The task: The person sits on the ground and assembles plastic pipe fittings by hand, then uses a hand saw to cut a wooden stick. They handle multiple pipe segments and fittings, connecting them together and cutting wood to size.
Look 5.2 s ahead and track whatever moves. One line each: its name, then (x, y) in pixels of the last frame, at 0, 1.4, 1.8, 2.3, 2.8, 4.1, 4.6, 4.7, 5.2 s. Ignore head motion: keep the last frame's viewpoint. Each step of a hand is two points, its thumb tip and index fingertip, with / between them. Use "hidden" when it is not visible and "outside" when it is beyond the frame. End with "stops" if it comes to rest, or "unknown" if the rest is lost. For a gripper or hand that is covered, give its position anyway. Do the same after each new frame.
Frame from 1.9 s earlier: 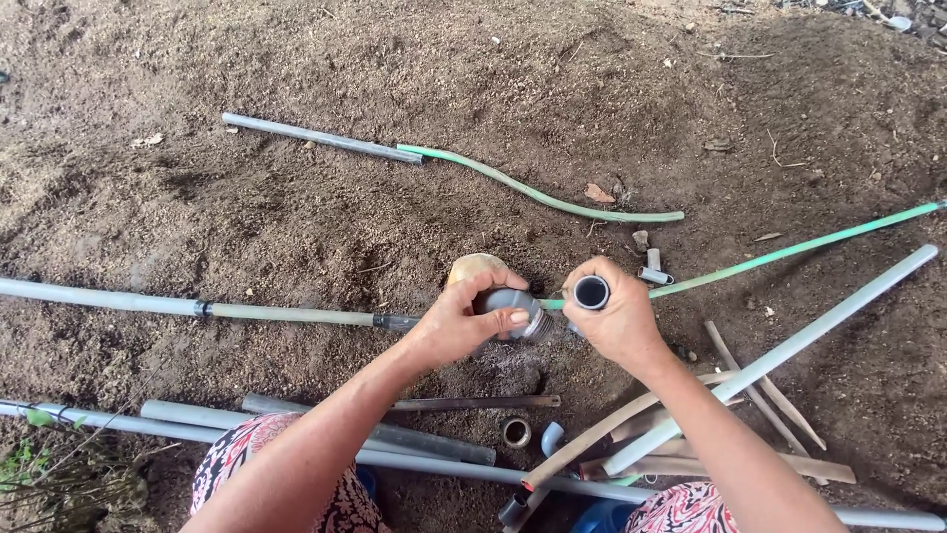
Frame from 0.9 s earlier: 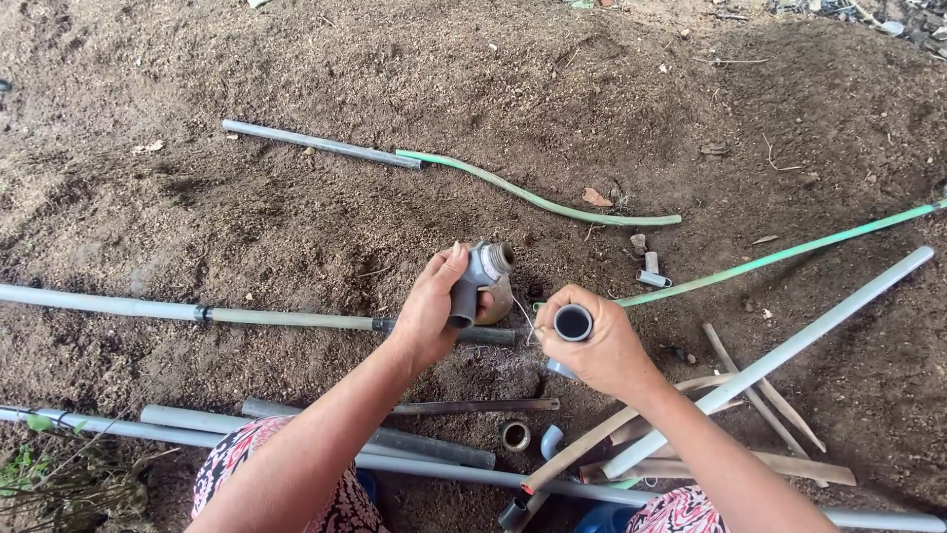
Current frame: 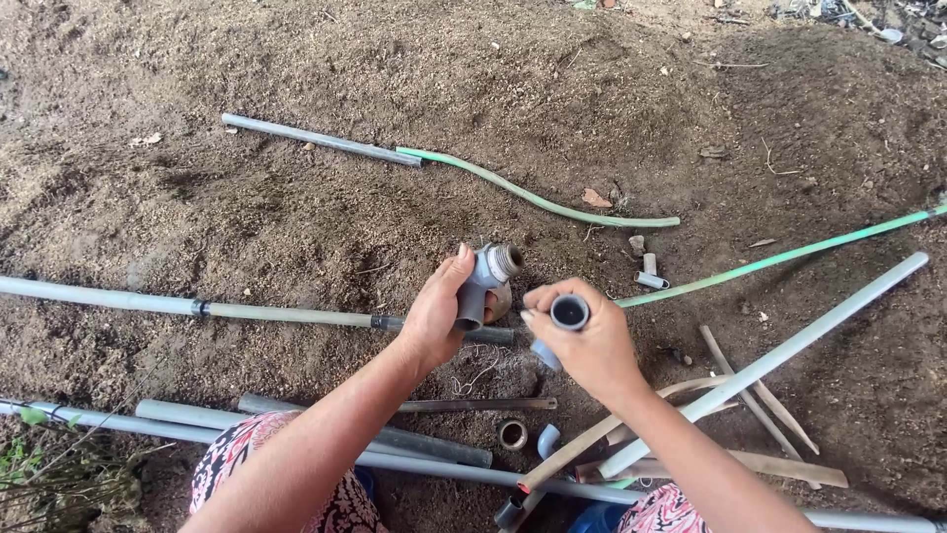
grey threaded elbow fitting: (482, 278) (508, 288) (495, 279) (510, 292) (511, 292) (502, 293) (503, 303) stops
blue-grey smooth elbow fitting: (564, 321) (571, 306) stops
left hand: (464, 246)/(480, 264) (516, 286)/(497, 256) (480, 258)/(481, 254) (515, 291)/(505, 272) (520, 297)/(504, 265) (497, 266)/(499, 264) (501, 275)/(511, 284) (499, 271)/(511, 284) (499, 266)/(515, 285)
right hand: (532, 322)/(542, 313) (540, 302)/(557, 287) (544, 294)/(563, 287) (534, 300)/(552, 291) (539, 298)/(554, 288) (534, 296)/(556, 287) (538, 307)/(551, 291) (541, 311)/(551, 292) (549, 312)/(553, 296)

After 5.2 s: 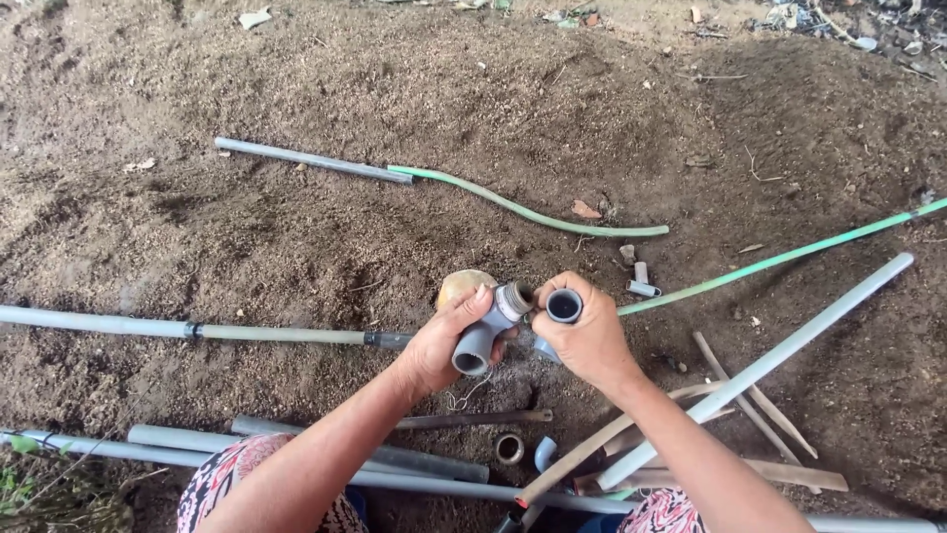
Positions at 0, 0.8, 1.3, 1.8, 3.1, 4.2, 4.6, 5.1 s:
grey threaded elbow fitting: (491, 320) (486, 321) (494, 319) (486, 301) (487, 331) (449, 277) stops
blue-grey smooth elbow fitting: (559, 315) (558, 320) (557, 319) (558, 334) (580, 343) (555, 375) (569, 376) (553, 352)
long white thread strand: hidden hidden hidden (516, 313) hidden (494, 324) (503, 328) (499, 309)
left hand: (486, 281)/(502, 300) (480, 280)/(503, 305) (485, 287)/(502, 300) (485, 284)/(491, 274) (496, 314)/(507, 299) (456, 264)/(447, 243) (469, 276)/(453, 243) (430, 253)/(448, 244)
right hand: (537, 325)/(539, 310) (532, 322)/(544, 311) (536, 324)/(540, 309) (531, 334)/(539, 328) (545, 339)/(522, 285) (523, 386)/(522, 376) (534, 387)/(534, 378) (520, 348)/(535, 348)

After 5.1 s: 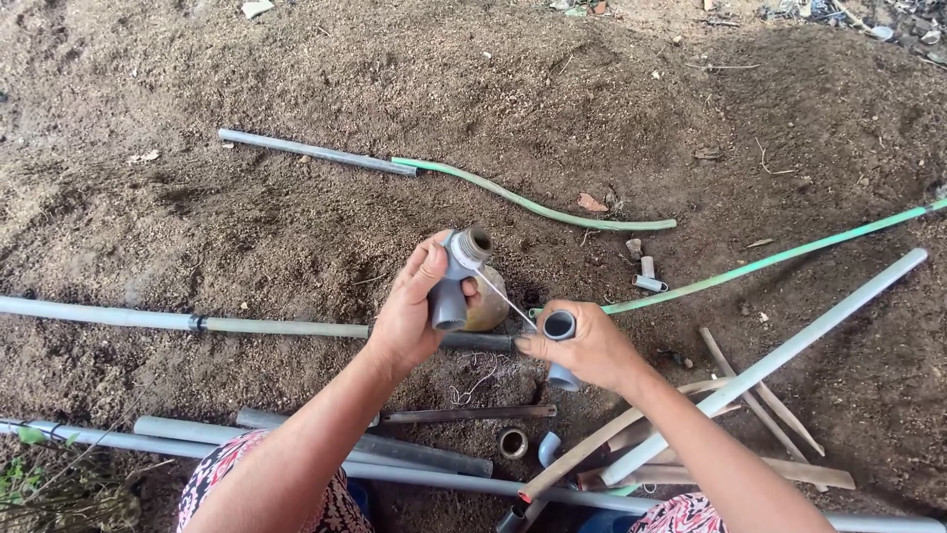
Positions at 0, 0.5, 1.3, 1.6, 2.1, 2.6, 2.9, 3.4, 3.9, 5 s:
grey threaded elbow fitting: (456, 269) (456, 277) (509, 360) (481, 313) (453, 267) (492, 259) (507, 270) (507, 282) stops
blue-grey smooth elbow fitting: (561, 343) (595, 322) (671, 268) (587, 325) (551, 348) (590, 320) (620, 336) (583, 313) (576, 302) (546, 333)
long white thread strand: (506, 299) (523, 287) (521, 325) (521, 340) (519, 333) (522, 350) stops
left hand: (434, 242)/(454, 232) (432, 245)/(471, 237) (525, 372)/(530, 343) (500, 316)/(492, 294) (463, 250)/(453, 235) (511, 256)/(495, 234) (528, 252)/(512, 239) (506, 250)/(504, 252) (529, 275)/(516, 247) (529, 284)/(512, 255)
right hand: (527, 339)/(543, 339) (559, 298)/(568, 306) (627, 248)/(651, 250) (563, 343)/(564, 328) (548, 359)/(542, 341) (560, 331)/(579, 309) (586, 341)/(599, 320) (549, 305)/(554, 265) (547, 297)/(557, 266) (540, 349)/(537, 344)

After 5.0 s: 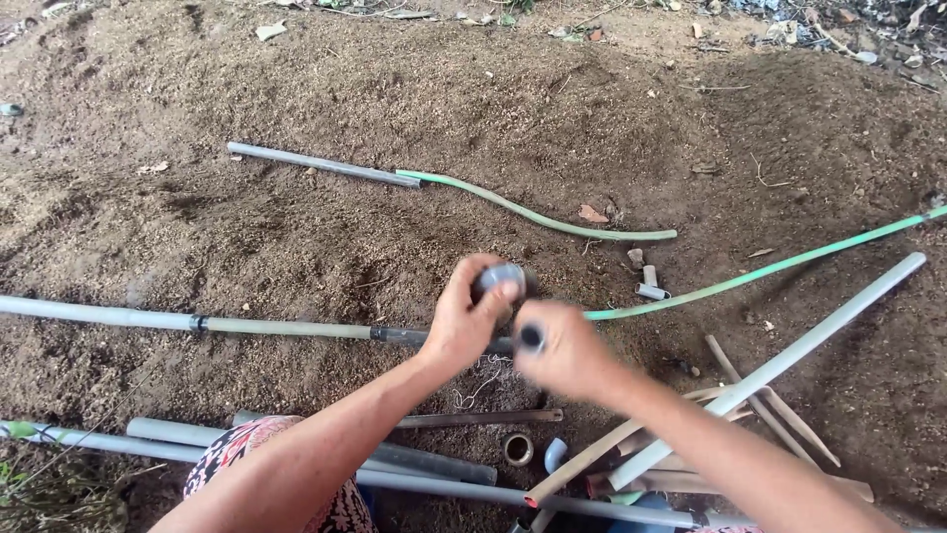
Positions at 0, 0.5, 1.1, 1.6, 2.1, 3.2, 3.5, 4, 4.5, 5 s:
grey threaded elbow fitting: (499, 286) (452, 257) (471, 293) (477, 297) (485, 317) (482, 338) (482, 338) (481, 335) (478, 349) (504, 392)
blue-grey smooth elbow fitting: (531, 338) (536, 367) (622, 302) (595, 295) (575, 312) (555, 340) (555, 340) (554, 336) (553, 350) (572, 372)
left hand: (514, 285)/(499, 262) (455, 230)/(455, 227) (484, 268)/(483, 260) (482, 260)/(496, 259) (499, 276)/(515, 282) (501, 300)/(516, 309) (499, 298)/(516, 308) (496, 295)/(513, 304) (501, 307)/(519, 322) (534, 344)/(543, 341)
right hand: (526, 353)/(523, 348) (504, 383)/(522, 373) (613, 259)/(600, 250) (578, 300)/(595, 259) (556, 328)/(579, 291) (560, 368)/(557, 356) (572, 369)/(558, 361) (575, 370)/(559, 361) (566, 379)/(551, 376) (537, 360)/(567, 371)

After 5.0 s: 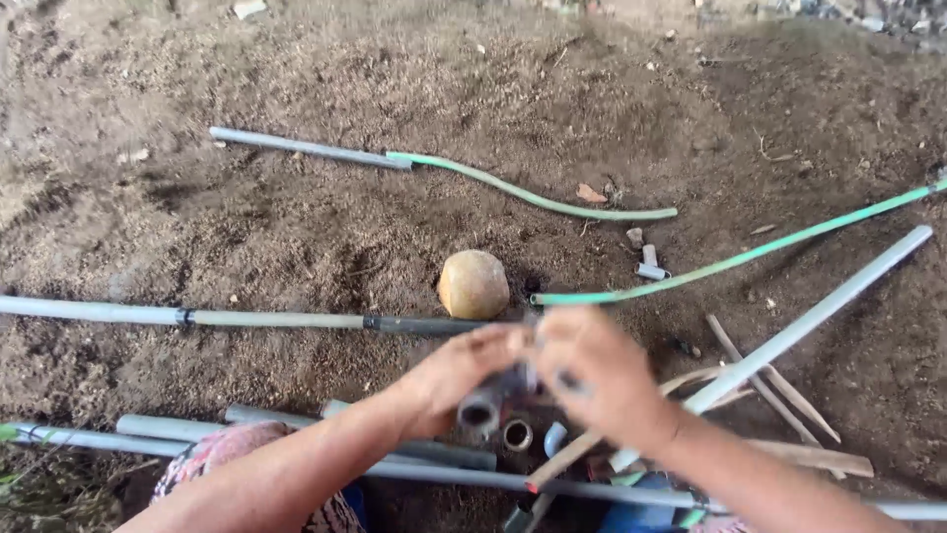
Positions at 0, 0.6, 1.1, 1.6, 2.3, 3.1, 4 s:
grey threaded elbow fitting: (493, 392) (404, 343) (383, 330) (372, 334) (393, 342) (429, 375) (426, 369)
blue-grey smooth elbow fitting: (562, 376) (574, 388) (519, 359) (514, 386) stops
long pale grey pipe: (775, 345) (775, 345) (775, 345) (783, 326) (870, 312) (879, 380) (879, 380)
flat tan stick: (699, 394) (699, 394) (699, 394) (699, 394) (699, 394) (689, 432) (686, 428)
left hand: (522, 342)/(533, 337) (419, 322)/(425, 299) (392, 317)/(398, 292) (381, 323)/(383, 294) (407, 333)/(402, 300) (451, 377)/(449, 333) (445, 369)/(444, 333)
right hand: (526, 360)/(557, 372) (570, 396)/(573, 372) (525, 338)/(541, 318) (683, 386)/(707, 387) (695, 352)/(736, 365) (664, 430)/(668, 446) (642, 419)/(654, 422)

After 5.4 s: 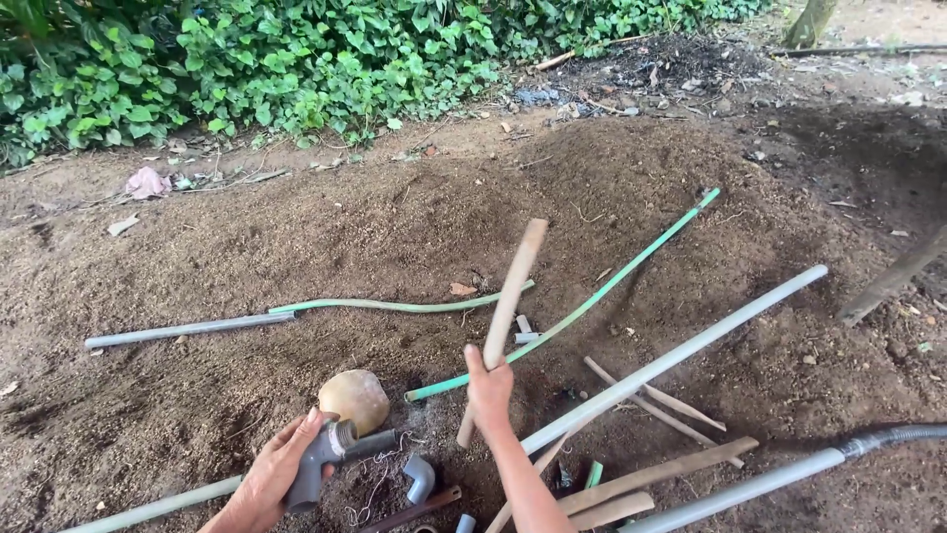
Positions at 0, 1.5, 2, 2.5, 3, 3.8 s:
grey threaded elbow fitting: (318, 452) (362, 469) (362, 473) (361, 463) (359, 465) (355, 470)
flat tan stick: (502, 326) (413, 302) (421, 323) (421, 324) (409, 302) (428, 285)
left hand: (315, 417)/(327, 421) (378, 434)/(381, 423) (383, 451)/(376, 445) (370, 450)/(360, 450) (372, 446)/(366, 448) (368, 439)/(367, 445)
right hand: (469, 348)/(470, 361) (374, 335)/(381, 354) (379, 353)/(389, 379) (376, 361)/(382, 384) (375, 397)/(369, 380) (364, 418)/(363, 406)

